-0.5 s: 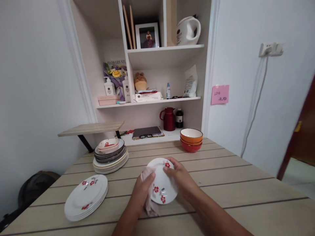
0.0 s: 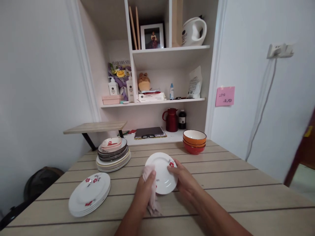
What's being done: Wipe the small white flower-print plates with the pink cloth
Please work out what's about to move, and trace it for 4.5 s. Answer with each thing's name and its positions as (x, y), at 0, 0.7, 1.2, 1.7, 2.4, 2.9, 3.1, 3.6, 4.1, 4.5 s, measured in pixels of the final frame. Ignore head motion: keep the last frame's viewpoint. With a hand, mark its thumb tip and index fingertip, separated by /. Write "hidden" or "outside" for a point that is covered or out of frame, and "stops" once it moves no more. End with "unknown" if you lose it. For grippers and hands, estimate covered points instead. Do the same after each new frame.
small white flower-print plate: (161, 173) (164, 176) (167, 184) (165, 181) (163, 172) (167, 181) (163, 176) (166, 180) (173, 196) (163, 180)
pink cloth: (152, 190) (152, 193) (151, 194) (152, 195) (155, 192) (153, 198) (152, 195) (150, 195) (153, 200) (150, 196)
left hand: (157, 171)/(157, 170) (159, 171)/(158, 169) (161, 178)/(162, 175) (153, 167)/(159, 169) (159, 171)/(159, 170) (161, 180)/(162, 176) (159, 173)/(160, 173) (159, 175)/(161, 179) (166, 183)/(169, 184) (158, 171)/(158, 169)
right hand: (167, 168)/(168, 161) (167, 164)/(168, 161) (168, 171)/(165, 165) (166, 168)/(166, 164) (168, 163)/(168, 159) (167, 167)/(165, 162) (167, 164)/(167, 160) (168, 170)/(164, 163) (168, 179)/(165, 174) (166, 166)/(165, 162)

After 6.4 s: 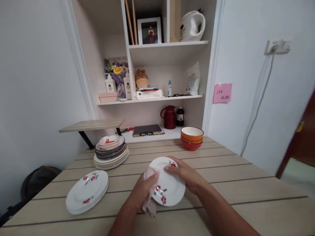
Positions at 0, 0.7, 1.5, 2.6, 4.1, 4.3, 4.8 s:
small white flower-print plate: (167, 181) (161, 169) (164, 179) (167, 178) (164, 182) (164, 184) (159, 175)
left hand: (160, 174)/(163, 172) (157, 168)/(158, 169) (157, 169)/(159, 167) (161, 175)/(161, 171) (161, 173)/(158, 170) (159, 172)/(157, 168) (155, 166)/(154, 166)
right hand: (166, 169)/(163, 162) (166, 159)/(165, 156) (164, 167)/(163, 162) (167, 166)/(165, 160) (165, 172)/(162, 166) (162, 171)/(162, 166) (163, 165)/(164, 159)

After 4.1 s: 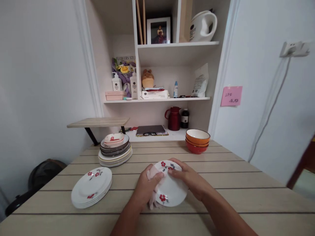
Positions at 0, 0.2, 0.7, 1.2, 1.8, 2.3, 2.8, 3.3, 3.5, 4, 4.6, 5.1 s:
small white flower-print plate: (169, 183) (168, 185) (163, 175) (167, 181) (164, 181) (167, 171) (167, 170) (168, 171) (167, 171) (167, 170) (166, 170) (169, 181)
pink cloth: (153, 188) (153, 188) (154, 190) (153, 188) (153, 187) (158, 190) (157, 192) (159, 192) (158, 192) (158, 192) (157, 190) (154, 191)
left hand: (165, 174)/(162, 170) (163, 172)/(161, 169) (159, 166)/(158, 166) (163, 171)/(161, 169) (160, 169)/(158, 168) (163, 168)/(161, 167) (162, 169)/(162, 166) (164, 169)/(162, 169) (164, 169)/(161, 170) (163, 170)/(161, 170) (162, 169)/(161, 170) (163, 173)/(163, 176)
right hand: (170, 173)/(167, 167) (167, 172)/(166, 166) (168, 166)/(169, 160) (170, 170)/(167, 162) (167, 168)/(167, 164) (173, 160)/(174, 157) (172, 161)/(172, 157) (173, 166)/(173, 157) (173, 167)/(173, 158) (173, 167)/(172, 157) (171, 164)/(170, 157) (170, 174)/(168, 168)

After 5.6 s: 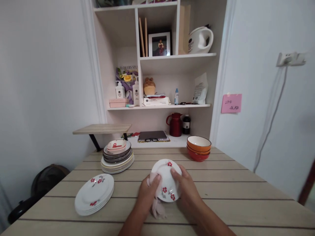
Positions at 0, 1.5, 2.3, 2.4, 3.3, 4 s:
small white flower-print plate: (167, 180) (163, 171) (164, 180) (164, 180) (165, 189) (169, 190)
left hand: (161, 176)/(162, 177) (161, 176)/(159, 174) (159, 175)/(156, 175) (160, 176)/(156, 174) (159, 176)/(158, 176) (163, 180)/(163, 179)
right hand: (170, 170)/(171, 167) (168, 165)/(165, 163) (167, 168)/(167, 165) (168, 168)/(167, 165) (164, 174)/(165, 172) (169, 179)/(166, 170)

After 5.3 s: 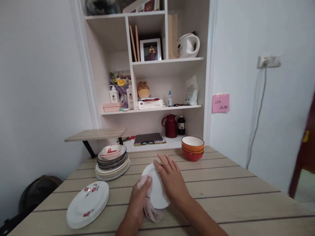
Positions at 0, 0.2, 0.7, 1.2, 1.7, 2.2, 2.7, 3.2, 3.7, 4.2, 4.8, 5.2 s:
small white flower-print plate: (157, 186) (157, 185) (160, 189) (159, 182) (157, 184) (162, 192) (157, 185) (163, 195) (157, 181) (164, 193) (158, 181) (157, 181)
left hand: (153, 178)/(153, 176) (153, 178)/(153, 176) (154, 178)/(156, 178) (152, 177)/(155, 176) (150, 176)/(152, 176) (157, 180)/(157, 181) (152, 177)/(153, 177) (157, 183)/(157, 182) (152, 177)/(153, 177) (159, 184)/(159, 185) (153, 177)/(152, 176) (152, 178)/(152, 175)
right hand: (163, 174)/(153, 162) (163, 175)/(154, 162) (161, 172)/(159, 170) (164, 169)/(164, 167) (163, 178)/(160, 170) (161, 173)/(162, 173) (162, 172)/(161, 169) (159, 180)/(160, 176) (162, 170)/(164, 166) (163, 183)/(160, 178) (162, 172)/(164, 167) (161, 172)/(163, 167)

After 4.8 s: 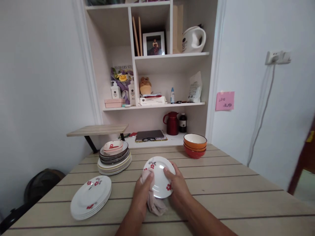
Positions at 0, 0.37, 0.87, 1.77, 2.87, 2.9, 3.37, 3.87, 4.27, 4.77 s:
small white flower-print plate: (159, 177) (159, 177) (166, 189) (170, 194) (163, 182) (163, 182) (160, 181) (159, 176) (163, 185) (163, 184)
left hand: (155, 173)/(154, 172) (154, 173)/(154, 171) (161, 178)/(159, 177) (164, 182)/(165, 184) (158, 176)/(157, 175) (158, 176)/(157, 175) (157, 174)/(157, 174) (154, 172)/(155, 170) (158, 177)/(159, 175) (158, 175)/(158, 177)

